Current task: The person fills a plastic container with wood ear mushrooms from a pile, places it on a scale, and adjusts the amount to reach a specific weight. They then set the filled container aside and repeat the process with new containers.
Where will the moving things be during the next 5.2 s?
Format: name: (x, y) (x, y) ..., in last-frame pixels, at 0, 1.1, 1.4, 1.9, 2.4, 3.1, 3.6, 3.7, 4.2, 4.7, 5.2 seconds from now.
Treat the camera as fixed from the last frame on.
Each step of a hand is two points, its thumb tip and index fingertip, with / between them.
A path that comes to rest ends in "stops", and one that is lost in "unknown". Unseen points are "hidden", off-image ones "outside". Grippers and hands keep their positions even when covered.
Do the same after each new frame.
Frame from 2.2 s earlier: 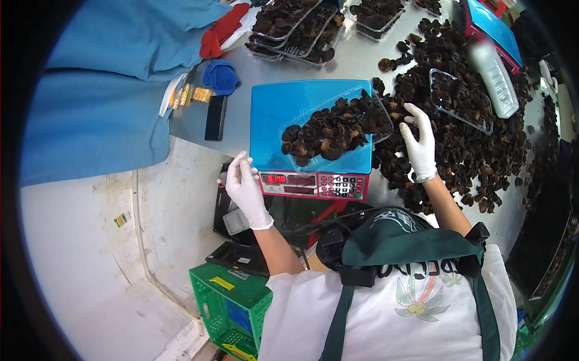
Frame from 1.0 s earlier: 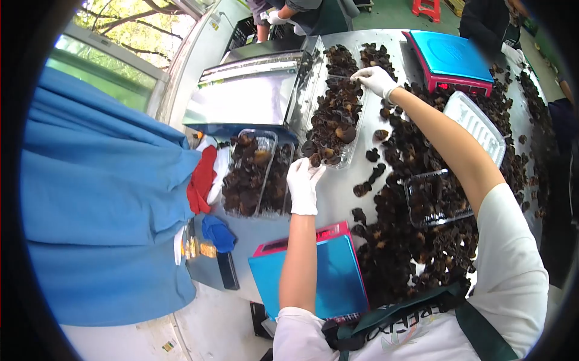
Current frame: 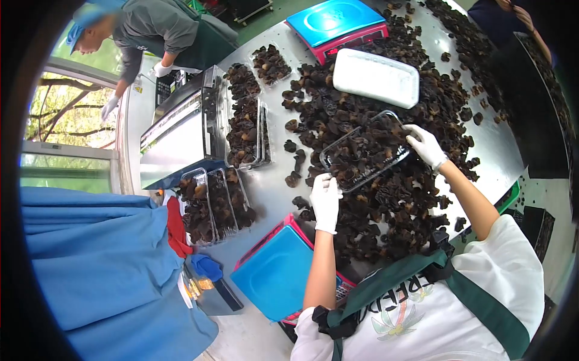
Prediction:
clear plastic container: (365, 152) (309, 258) (309, 258) (309, 258) (309, 258) (309, 258) (309, 258) (309, 258) (306, 259) (251, 150) (237, 131)
left hand: (333, 180)/(329, 176) (271, 329)/(268, 323) (269, 335)/(266, 330) (269, 331)/(266, 327) (266, 327)/(263, 321) (267, 322)/(264, 316) (266, 321)/(262, 316) (261, 323)/(257, 320) (278, 290)/(276, 284) (237, 195)/(238, 192) (228, 166)/(227, 166)
right hand: (408, 138)/(405, 126) (342, 228)/(336, 218) (352, 225)/(344, 215) (348, 227)/(339, 219) (350, 225)/(341, 217) (351, 227)/(343, 219) (351, 229)/(344, 222) (349, 231)/(342, 224) (336, 234)/(329, 225) (274, 102)/(268, 99) (246, 94)/(254, 86)

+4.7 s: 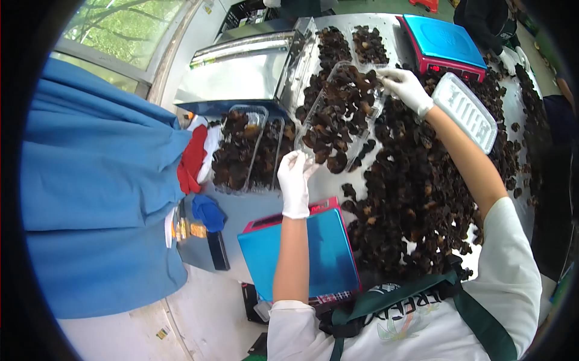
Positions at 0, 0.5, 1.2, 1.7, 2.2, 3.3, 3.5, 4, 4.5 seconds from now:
clear plastic container: (339, 116) (321, 90) (316, 83) (325, 79) stops
clear plastic container: hidden hidden hidden hidden hidden (472, 259) (476, 244) (444, 202) (472, 153)
stack of empty plastic containers: (465, 113) (465, 113) (465, 113) (465, 113) (465, 114) (487, 125) (487, 125) (472, 101) (465, 99)
left hand: (300, 154)/(301, 152) (296, 119)/(294, 119) (291, 117)/(290, 117) (295, 124)/(294, 121) (388, 192)/(376, 177) (436, 248)/(440, 238) (437, 252)/(433, 235) (404, 233)/(402, 218) (438, 159)/(424, 146)
right hand: (384, 83)/(376, 76) (345, 59)/(353, 56) (332, 66)/(326, 82) (452, 148)/(448, 144) (471, 138)/(471, 138) (465, 280)/(468, 275) (485, 263)/(487, 259) (478, 130)/(475, 117) (505, 171)/(510, 160)

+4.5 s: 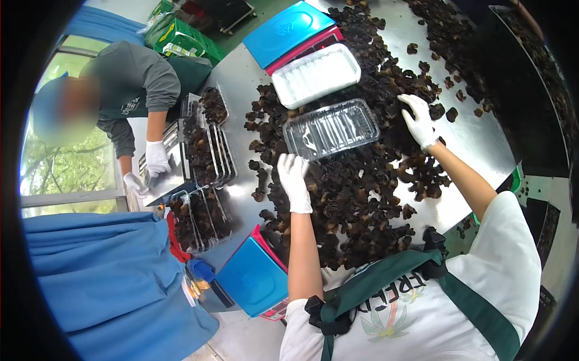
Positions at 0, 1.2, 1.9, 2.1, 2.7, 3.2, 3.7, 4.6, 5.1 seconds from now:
clear plastic container: (331, 130) (328, 128) (327, 124) (328, 125) (323, 142) (344, 159) (306, 210) (261, 269) (261, 269)
left hand: (297, 160)/(286, 155) (339, 190)/(326, 170) (303, 149)/(279, 128) (291, 151)/(284, 145) (287, 168)/(290, 163) (304, 193)/(309, 189) (271, 249)/(270, 244) (234, 287)/(224, 283) (281, 247)/(271, 238)
right hand: (403, 110)/(401, 95) (342, 179)/(343, 171) (366, 106)/(364, 91) (379, 108)/(382, 107) (366, 129)/(366, 126) (389, 134)/(391, 135) (345, 183)/(350, 183) (321, 96)/(320, 90) (320, 75)/(315, 71)

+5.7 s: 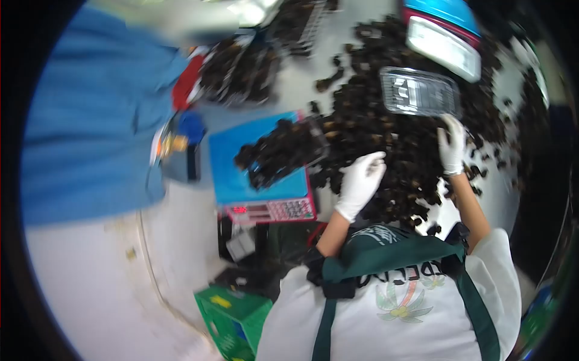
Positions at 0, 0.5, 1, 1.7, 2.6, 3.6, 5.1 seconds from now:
left hand: (381, 165)/(380, 155) (377, 168)/(376, 158) (409, 173)/(405, 152) (252, 157)/(244, 152) (394, 179)/(389, 159) (411, 166)/(414, 127) (419, 105)/(421, 79)
right hand: (441, 129)/(442, 118) (418, 165)/(420, 157) (427, 162)/(412, 166) (406, 178)/(396, 178) (448, 172)/(451, 162) (427, 156)/(439, 118) (459, 100)/(460, 82)

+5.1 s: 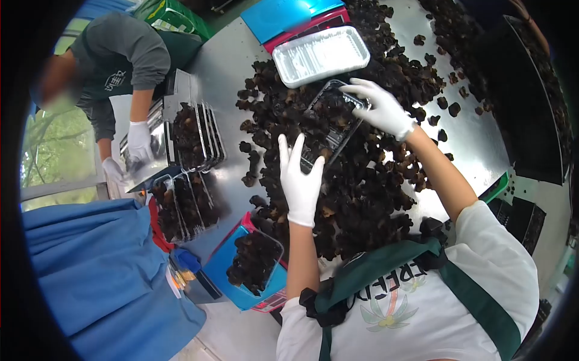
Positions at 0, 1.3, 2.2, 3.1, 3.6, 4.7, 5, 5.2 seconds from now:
clear plastic container: (255, 262) (255, 262) (255, 262) (243, 248) (179, 144) (181, 139) stops
clear plastic container: (327, 125) (328, 119) (322, 134) (322, 134) (322, 134) (322, 134) (325, 128) (328, 139)
left hand: (320, 161)/(304, 137) (330, 158)/(311, 122) (333, 255)/(325, 246) (236, 272)/(233, 271) (184, 182)/(184, 182) (251, 176)/(250, 171) (302, 165)/(303, 165) (296, 168)/(296, 170)
right hand: (359, 113)/(347, 93) (346, 127)/(342, 106) (340, 225)/(328, 213) (264, 221)/(259, 214) (187, 97)/(186, 96) (391, 141)/(384, 136) (361, 97)/(360, 91) (371, 118)/(368, 115)

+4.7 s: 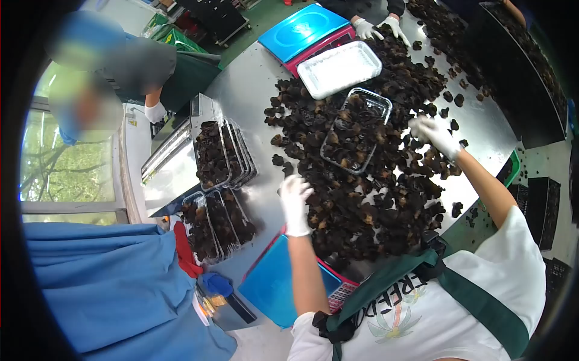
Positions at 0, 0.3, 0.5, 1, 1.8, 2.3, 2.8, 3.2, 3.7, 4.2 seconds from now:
clear plastic container: (356, 130) (356, 131) (362, 139) (384, 149) (389, 166) (393, 166) (389, 151) (365, 160) (312, 263) (295, 288)
left hand: (292, 180)/(289, 176) (339, 167)/(338, 168) (334, 169)/(335, 171) (350, 183)/(352, 188) (353, 200)/(355, 204) (356, 204)/(359, 209) (352, 192)/(354, 197) (330, 206)/(333, 210) (298, 292)/(302, 294) (326, 280)/(321, 278)
right hand: (415, 131)/(408, 128) (381, 99)/(379, 95) (394, 115)/(390, 114) (415, 129)/(408, 124) (423, 142)/(413, 131) (429, 144)/(419, 130) (424, 132)/(415, 117) (401, 127)/(390, 114) (334, 223)/(321, 213) (369, 169)/(357, 163)

